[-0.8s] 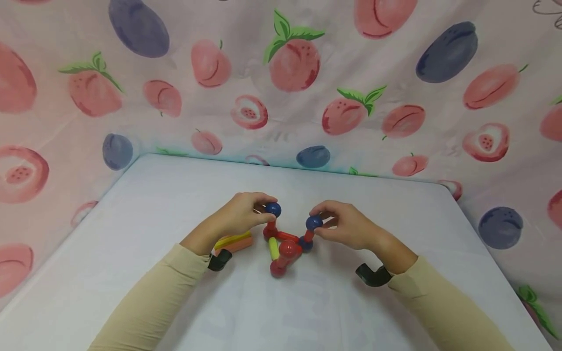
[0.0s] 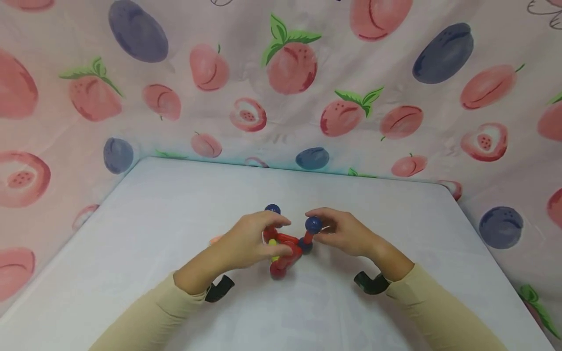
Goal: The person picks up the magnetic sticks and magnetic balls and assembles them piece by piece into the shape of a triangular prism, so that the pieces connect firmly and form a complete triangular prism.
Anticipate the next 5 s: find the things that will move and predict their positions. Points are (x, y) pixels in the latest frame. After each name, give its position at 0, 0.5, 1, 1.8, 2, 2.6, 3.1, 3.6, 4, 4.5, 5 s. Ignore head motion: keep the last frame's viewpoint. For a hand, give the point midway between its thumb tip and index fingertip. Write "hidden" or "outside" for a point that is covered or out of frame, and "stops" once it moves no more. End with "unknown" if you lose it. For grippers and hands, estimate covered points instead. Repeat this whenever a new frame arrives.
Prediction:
blue magnetic ball: (273, 210) (274, 211) (290, 201) stops
short lime-yellow magnetic stick: hidden hidden (362, 235) (362, 235) (362, 235) (362, 235) (362, 235) (360, 241) (358, 247) (342, 229) (310, 217)
left hand: (292, 237) (292, 248) (285, 231) (274, 227) stops
right hand: (310, 227) (314, 228) (313, 236) (309, 229) (309, 228) (317, 228) (355, 235) (361, 242) (356, 248) (341, 229) (309, 218)

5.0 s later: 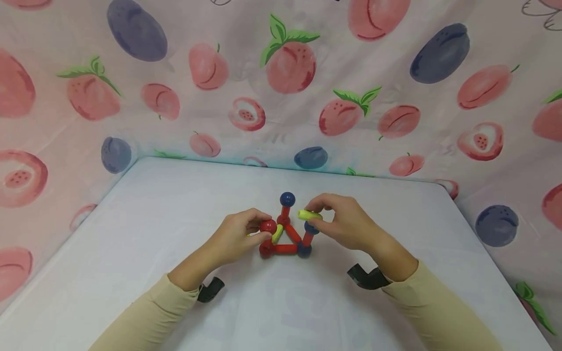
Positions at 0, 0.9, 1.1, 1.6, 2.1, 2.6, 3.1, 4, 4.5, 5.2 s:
short lime-yellow magnetic stick: (310, 215) (292, 226) stops
left hand: (273, 228) (273, 228) (273, 228) (273, 228) (273, 224) (271, 228) (263, 226) (243, 251) (244, 257) (253, 254)
right hand: (308, 217) (289, 226) (289, 228) (292, 226) (307, 229) stops

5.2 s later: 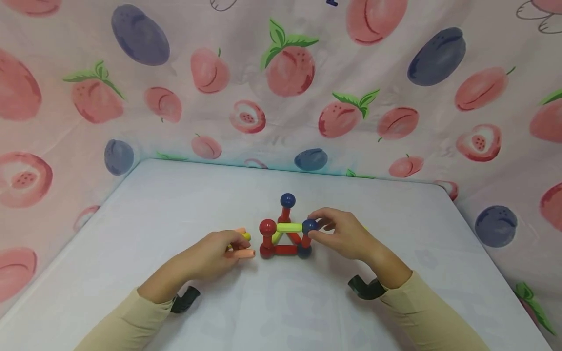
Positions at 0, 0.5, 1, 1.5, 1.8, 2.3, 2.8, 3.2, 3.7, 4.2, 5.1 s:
long peach magnetic stick: (241, 253) (263, 245) (280, 236) (287, 244) (288, 247) (293, 246) (291, 244) (291, 241) (290, 240) (289, 238) (281, 243)
left hand: (253, 254) (270, 247) (285, 238) (291, 247) (294, 249) (294, 249) (292, 235) (292, 231) (292, 231) (290, 229) (268, 225)

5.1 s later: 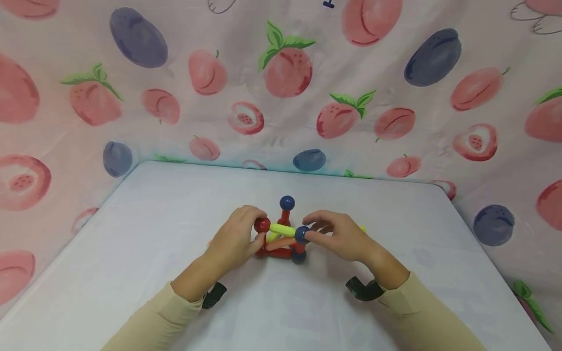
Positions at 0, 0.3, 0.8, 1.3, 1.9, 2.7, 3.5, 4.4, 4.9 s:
magnetic stick-and-ball structure: (283, 235) (283, 235) (281, 235) (281, 233) (281, 231) (282, 222) stops
blue magnetic ball: (287, 203) (288, 203) (296, 207) (307, 221) (301, 216) (303, 219) stops
blue magnetic ball: (302, 234) (304, 234) (296, 237) (275, 238) (275, 237) (261, 217) (264, 216) stops
short lime-yellow magnetic stick: (282, 229) (283, 230) (278, 227) (270, 220) (270, 215) (275, 205) stops
long peach magnetic stick: (280, 244) (280, 244) (275, 242) (265, 231) (270, 224) (275, 216) stops
left hand: (267, 226) (268, 226) (265, 219) (267, 208) (282, 237) (267, 218) (269, 216) (272, 218) (252, 218)
right hand: (304, 227) (293, 203) (294, 207) (304, 221) (298, 217) (301, 220) (302, 220) unknown

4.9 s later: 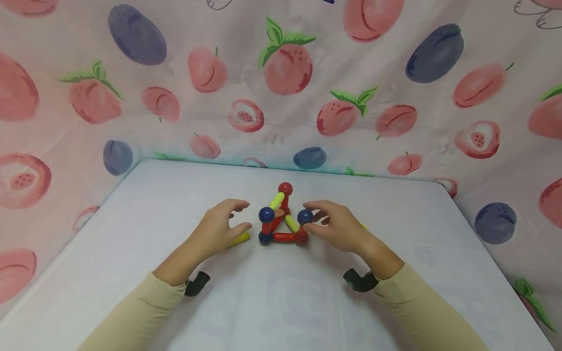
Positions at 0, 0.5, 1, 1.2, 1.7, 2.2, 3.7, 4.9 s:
long yellow magnetic stick: (239, 239) (237, 239) (237, 247) (236, 246) (242, 239) (267, 227) (292, 225) (292, 224)
left hand: (252, 216) (239, 239) (237, 247) (237, 249) (245, 241) (276, 228) (294, 228) (290, 228)

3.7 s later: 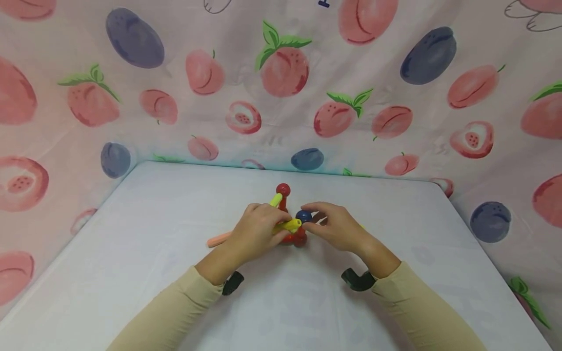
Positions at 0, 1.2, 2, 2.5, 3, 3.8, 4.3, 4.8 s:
blue magnetic ball: (304, 216) (304, 217) (303, 218) (303, 218) (303, 219) (300, 223) (297, 228) (296, 227)
long yellow magnetic stick: (290, 225) (290, 225) (289, 225) (282, 228) stops
left hand: (292, 228) (289, 228) (289, 226) (266, 209) (269, 213) (268, 211) stops
right hand: (303, 217) (303, 218) (302, 219) (302, 218) (303, 219) (299, 224) (304, 208) (289, 185)

